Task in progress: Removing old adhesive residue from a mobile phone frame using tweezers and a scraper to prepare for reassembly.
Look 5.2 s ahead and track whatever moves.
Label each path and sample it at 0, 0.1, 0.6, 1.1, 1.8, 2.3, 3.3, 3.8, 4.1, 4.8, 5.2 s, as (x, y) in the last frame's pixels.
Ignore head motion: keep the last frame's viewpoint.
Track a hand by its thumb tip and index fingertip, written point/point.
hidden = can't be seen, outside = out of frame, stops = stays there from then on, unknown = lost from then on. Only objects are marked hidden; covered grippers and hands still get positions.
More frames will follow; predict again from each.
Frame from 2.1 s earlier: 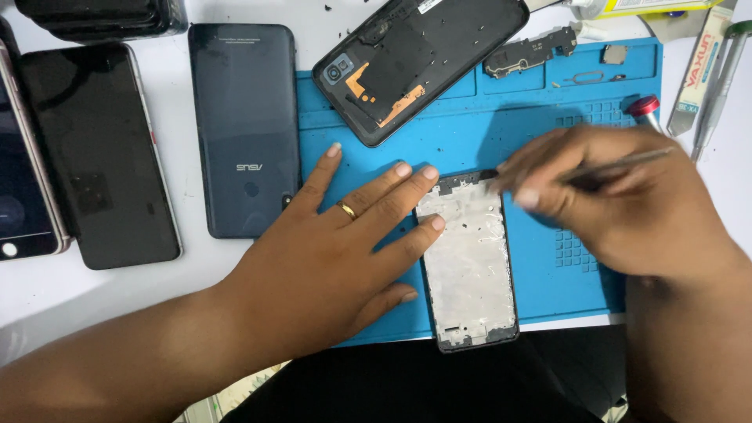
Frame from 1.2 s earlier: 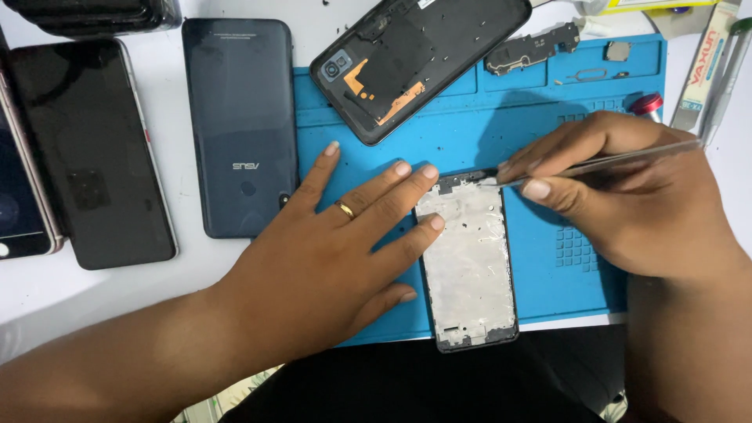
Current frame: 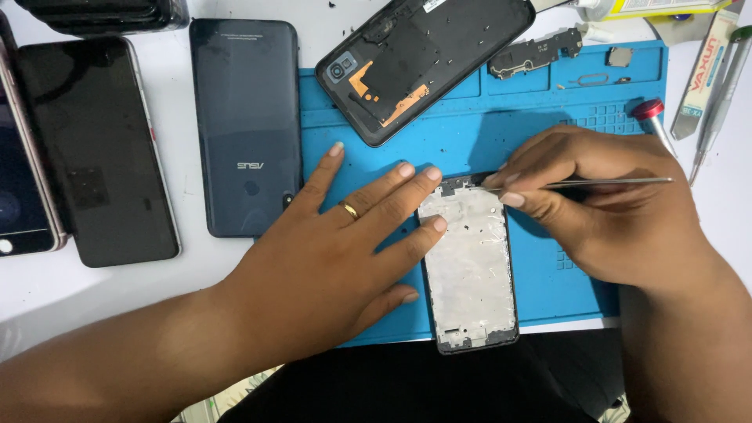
curved metal tweezers: (576, 183) (578, 181) (583, 176) (589, 182) (550, 301) (583, 205) (557, 196) (558, 201) (544, 203) (557, 200) (551, 200)
left hand: (408, 295)/(435, 228) (409, 295)/(437, 228) (408, 295)/(436, 229) (411, 294)/(435, 228) (429, 295)/(420, 301) (439, 276)/(390, 243) (417, 280)/(432, 226) stops
right hand: (510, 197)/(506, 197) (510, 194)/(510, 197) (511, 195)/(513, 189) (514, 208)/(518, 194) (484, 347)/(493, 307) (526, 202)/(538, 197) (510, 206)/(510, 200) (503, 197)/(512, 201) (501, 207)/(500, 203) (499, 202)/(510, 201) (499, 196)/(513, 200)

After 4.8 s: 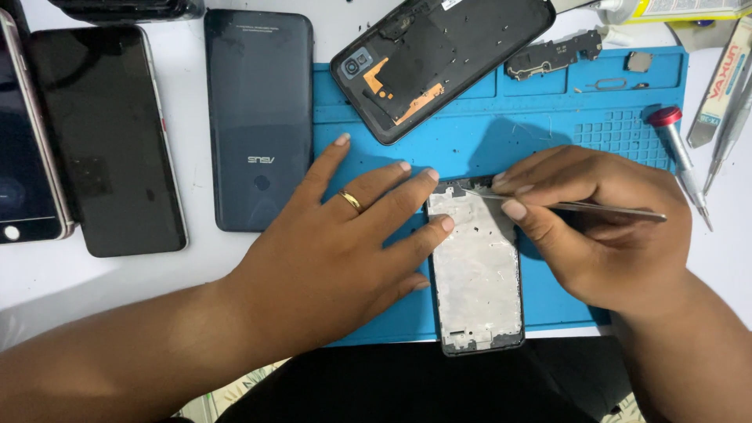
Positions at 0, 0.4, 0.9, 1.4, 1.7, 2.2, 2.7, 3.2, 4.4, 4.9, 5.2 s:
curved metal tweezers: (570, 206) (564, 206) (562, 204) (569, 198) (564, 199) (555, 190) (586, 196) (566, 197) (559, 202) (561, 208) (619, 187)
left hand: (421, 286)/(442, 227) (419, 285)/(441, 226) (421, 283)/(440, 226) (418, 284)/(443, 227) (418, 284)/(442, 226) (415, 284)/(442, 225) (417, 281)/(442, 227) (417, 285)/(444, 226) (416, 284)/(443, 227) (438, 257)/(431, 238) (452, 217)/(451, 199)
right hand: (510, 206)/(522, 205) (510, 199)/(525, 204) (509, 205)/(512, 202) (516, 200)/(522, 195) (512, 196)/(521, 194) (512, 199)/(506, 201) (520, 207)/(528, 208) (511, 199)/(513, 199) (504, 201)/(506, 206) (503, 221)/(513, 221) (547, 190)/(562, 184)

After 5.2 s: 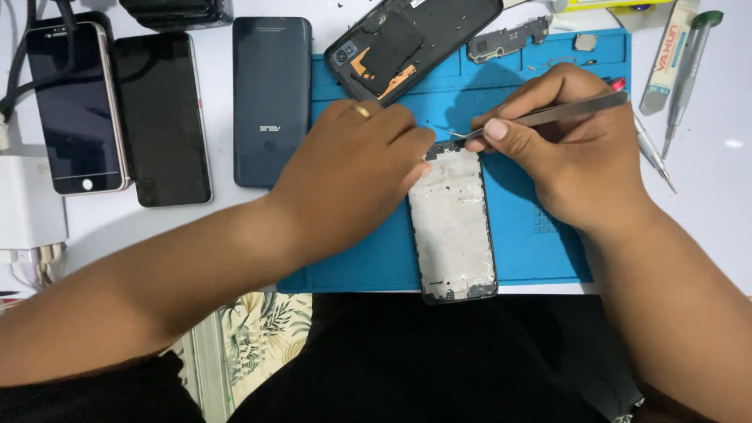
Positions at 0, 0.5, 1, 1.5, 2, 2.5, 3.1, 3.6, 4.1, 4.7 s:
curved metal tweezers: (543, 118) (534, 146) (529, 138) (513, 125) (512, 147) (513, 150) (508, 161) (509, 155) (517, 149) (511, 148)
left hand: (423, 170)/(419, 151) (418, 121)/(413, 151) (404, 151)/(376, 163) (423, 200)/(419, 150) (430, 209)/(403, 170) (432, 212)/(404, 173) stops
right hand: (487, 126)/(501, 122) (486, 169)/(495, 162) (480, 162)/(488, 151) (474, 149)/(479, 138) (466, 151)/(472, 146) (465, 156)/(477, 158) (463, 160)/(472, 162) (462, 154)/(471, 156) (471, 153)/(475, 154) (466, 154)/(469, 156)

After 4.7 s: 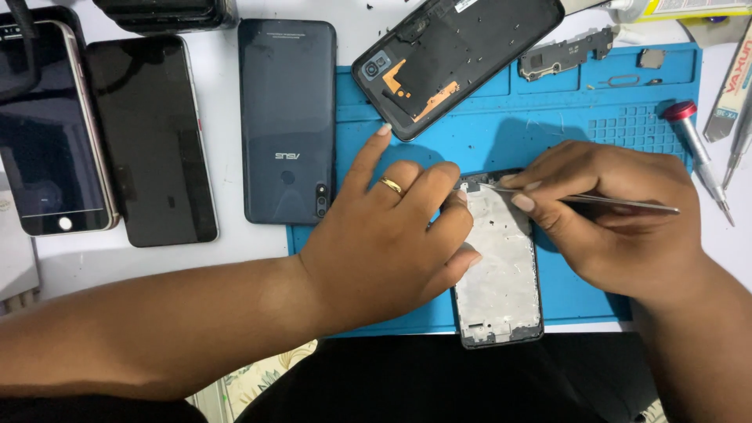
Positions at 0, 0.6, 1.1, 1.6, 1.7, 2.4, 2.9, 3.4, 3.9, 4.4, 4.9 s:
phone frame with silver plate: (496, 260) (497, 259) (496, 259) (497, 260) (496, 260) (484, 269) (484, 276) (490, 266) (489, 262) (491, 267) (496, 269)
curved metal tweezers: (583, 199) (592, 201) (583, 196) (569, 212) (586, 208) (668, 153) (619, 201) (565, 182) (560, 192) (549, 194) (563, 174)
left hand: (474, 259)/(447, 215) (475, 258)/(449, 213) (474, 261)/(447, 217) (470, 264)/(442, 214) (474, 266)/(450, 205) (418, 156)/(425, 162) (465, 245)/(412, 215) (468, 248)/(413, 219) (471, 252)/(416, 216) (470, 256)/(418, 213) (467, 253)/(429, 206)
right hand: (525, 199)/(528, 202) (523, 219)/(531, 218) (520, 197)/(530, 195) (518, 225)/(511, 224) (520, 227)/(528, 218) (653, 159)/(663, 131) (550, 201)/(548, 185) (511, 189)/(522, 190) (507, 195)/(510, 195) (515, 208)/(501, 207) (515, 196)/(521, 188)

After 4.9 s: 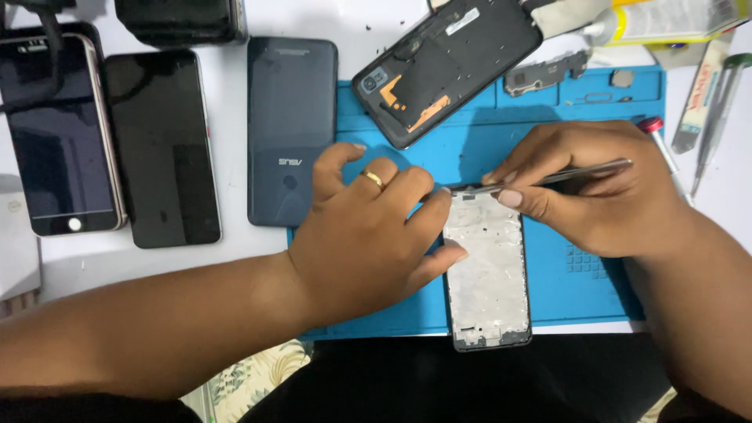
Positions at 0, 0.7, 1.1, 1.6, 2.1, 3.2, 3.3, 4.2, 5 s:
phone frame with silver plate: (486, 267) (485, 268) (483, 268) (482, 266) (482, 267) (491, 263) (493, 267) (446, 267) (450, 265)
curved metal tweezers: (546, 179) (543, 176) (541, 204) (531, 212) (532, 200) (603, 142) (615, 139) (636, 171) (616, 173)
left hand: (460, 255)/(424, 210) (463, 257)/(426, 209) (466, 252)/(429, 241) (467, 250)/(434, 239) (467, 246)/(423, 242) (464, 278)/(444, 162) (452, 250)/(448, 130) (445, 259)/(517, 174) (447, 258)/(520, 171)
right hand: (503, 200)/(508, 192) (502, 194)/(514, 187) (489, 218)/(500, 214) (483, 219)/(490, 222) (488, 205)/(495, 208) (543, 176)/(528, 148) (555, 178)/(539, 146) (660, 186)/(670, 153) (596, 181)/(575, 175)

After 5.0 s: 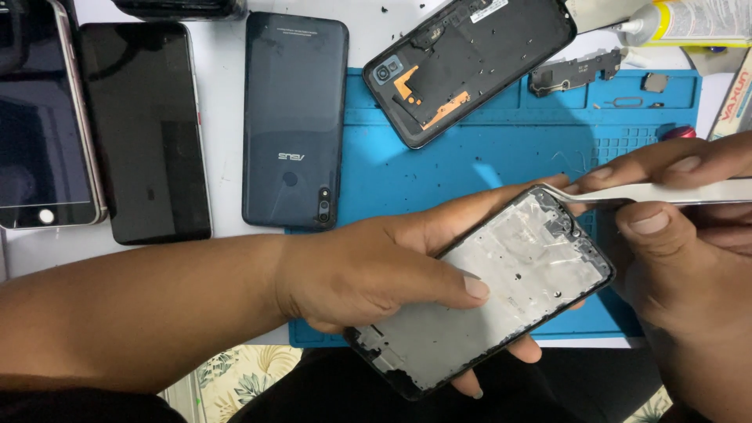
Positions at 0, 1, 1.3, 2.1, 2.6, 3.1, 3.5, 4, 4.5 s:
phone frame with silver plate: (482, 291) (485, 301) (485, 294) (487, 293) (481, 293) (476, 294) (478, 283) (475, 295) (465, 291)
left hand: (483, 288)/(554, 184) (483, 292)/(549, 201) (486, 290)/(556, 176) (488, 285)/(554, 176) (488, 282)/(546, 176) (488, 280)/(543, 179) (495, 275)/(542, 164) (493, 282)/(537, 184) (492, 294)/(532, 200)
right hand: (639, 202)/(607, 190) (602, 203)/(633, 172) (649, 197)/(680, 178) (632, 215)/(669, 189) (609, 195)/(636, 171) (590, 218)/(615, 189) (588, 187)/(620, 189) (573, 200)/(615, 180) (505, 247)/(536, 192)

